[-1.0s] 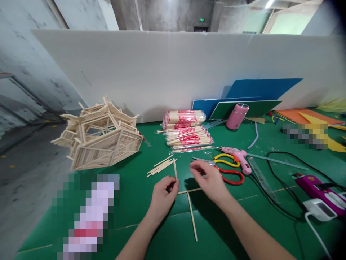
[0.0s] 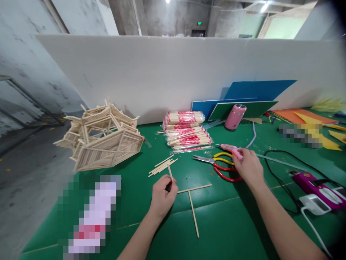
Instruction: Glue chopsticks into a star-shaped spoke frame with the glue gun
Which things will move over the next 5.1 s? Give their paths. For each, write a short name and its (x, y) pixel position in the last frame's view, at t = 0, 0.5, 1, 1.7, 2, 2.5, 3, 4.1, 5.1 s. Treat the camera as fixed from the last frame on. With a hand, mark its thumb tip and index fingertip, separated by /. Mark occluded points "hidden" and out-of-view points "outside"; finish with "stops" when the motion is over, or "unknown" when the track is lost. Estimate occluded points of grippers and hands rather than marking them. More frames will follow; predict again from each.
pink hot glue gun: (235, 151) (235, 151) (240, 143) (204, 164) (198, 166) (198, 166) (197, 166) (201, 164) (202, 165)
short wooden chopstick piece: (171, 176) (178, 179) (181, 179) (196, 209) (195, 207) (195, 205) (195, 205) (191, 196) (192, 201)
left hand: (174, 183)/(177, 187) (179, 185)/(182, 191) (181, 184)/(186, 184) (183, 210)/(189, 208) (181, 210)/(187, 207) (181, 208)/(186, 205) (181, 209)/(187, 206) (178, 193)/(180, 196) (179, 195)/(182, 196)
right hand: (234, 156)/(237, 151) (235, 157)/(241, 153) (242, 150)/(240, 148) (215, 176)/(211, 173) (213, 177)/(207, 174) (212, 178)/(207, 174) (211, 178)/(205, 173) (215, 177)/(209, 171) (218, 180)/(209, 171)

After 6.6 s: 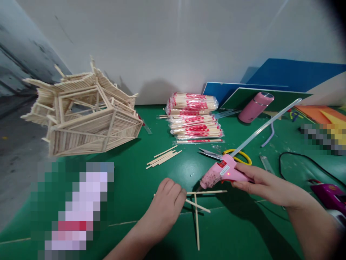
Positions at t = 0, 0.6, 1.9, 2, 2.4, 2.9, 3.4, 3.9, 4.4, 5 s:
pink hot glue gun: (223, 172) (222, 171) hidden hidden (222, 173) (224, 171) (246, 158) (254, 152) (251, 157) (252, 157)
short wooden chopstick piece: (197, 206) (198, 207) (197, 208) (197, 208) (197, 208) (196, 208) (195, 204) (193, 202) (192, 203) (188, 187)

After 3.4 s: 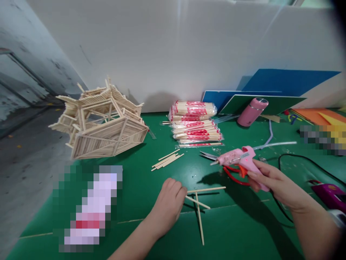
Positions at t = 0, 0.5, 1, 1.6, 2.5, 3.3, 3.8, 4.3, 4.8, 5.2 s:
pink hot glue gun: (243, 159) (253, 154) (249, 158) stops
short wooden chopstick piece: (197, 202) (195, 201) (194, 201) (191, 186) (216, 170) (194, 171) (195, 171) (197, 167) (200, 174) (197, 174)
left hand: (182, 196)/(186, 196) (181, 195)/(185, 197) (181, 195)/(185, 198) (182, 189)/(186, 193) (187, 195)/(186, 192) stops
right hand: (248, 174)/(244, 176) (254, 165)/(258, 160) (251, 169)/(257, 160) (230, 187)/(228, 178) (215, 169)/(213, 175) (195, 171)/(196, 176) (194, 171)/(196, 175) (197, 168)/(197, 172) (205, 173)/(195, 172) (197, 170)/(191, 168)

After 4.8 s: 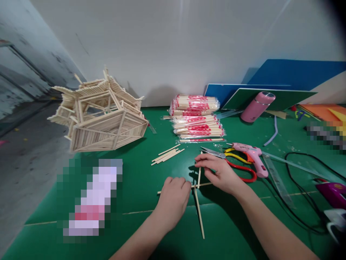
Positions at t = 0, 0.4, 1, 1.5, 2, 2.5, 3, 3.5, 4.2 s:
short wooden chopstick piece: (200, 170) (196, 170) (195, 169) (194, 169) stops
right hand: (205, 169)/(194, 167) (197, 165)/(190, 163) (196, 165)/(188, 164) (195, 166)/(194, 143) (191, 168)/(192, 148) (191, 171)/(191, 150) stops

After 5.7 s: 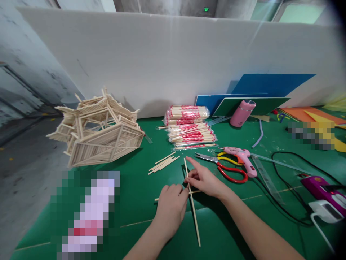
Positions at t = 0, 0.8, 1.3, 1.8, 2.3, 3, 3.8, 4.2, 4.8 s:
left hand: (184, 195)/(188, 192) (184, 195)/(190, 187) (184, 198)/(193, 188) (184, 199)/(192, 188) (181, 195)/(188, 184) (187, 199)/(194, 190) (186, 199)/(195, 190) (186, 199)/(195, 190) (186, 203)/(196, 191)
right hand: (188, 180)/(186, 158) (187, 180)/(184, 157) (186, 180)/(184, 157) (188, 180)/(185, 157) (198, 170)/(195, 157) (185, 171)/(184, 170) (187, 159)/(183, 157) (188, 160)/(183, 158) (188, 158)/(189, 162)

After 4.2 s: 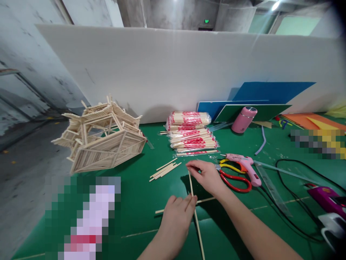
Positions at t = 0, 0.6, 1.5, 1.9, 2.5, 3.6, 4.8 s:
T-shaped chopstick frame: (194, 204) (195, 207) (194, 206) (183, 194) (191, 196) (194, 208) (203, 187)
short wooden chopstick piece: (191, 183) (192, 183) (189, 184) (176, 174) (182, 177) (193, 185) (187, 178)
left hand: (188, 209)/(197, 199) (188, 213)/(198, 200) (188, 212)/(198, 200) (179, 198)/(186, 186) (189, 202)/(193, 188) (191, 206)/(199, 213) (188, 195)/(191, 201)
right hand: (190, 168)/(185, 166) (191, 165)/(191, 169) (191, 162)/(187, 163) (205, 169)/(209, 182) (195, 187)/(193, 192) (192, 192)/(189, 196) (206, 178)/(206, 179)

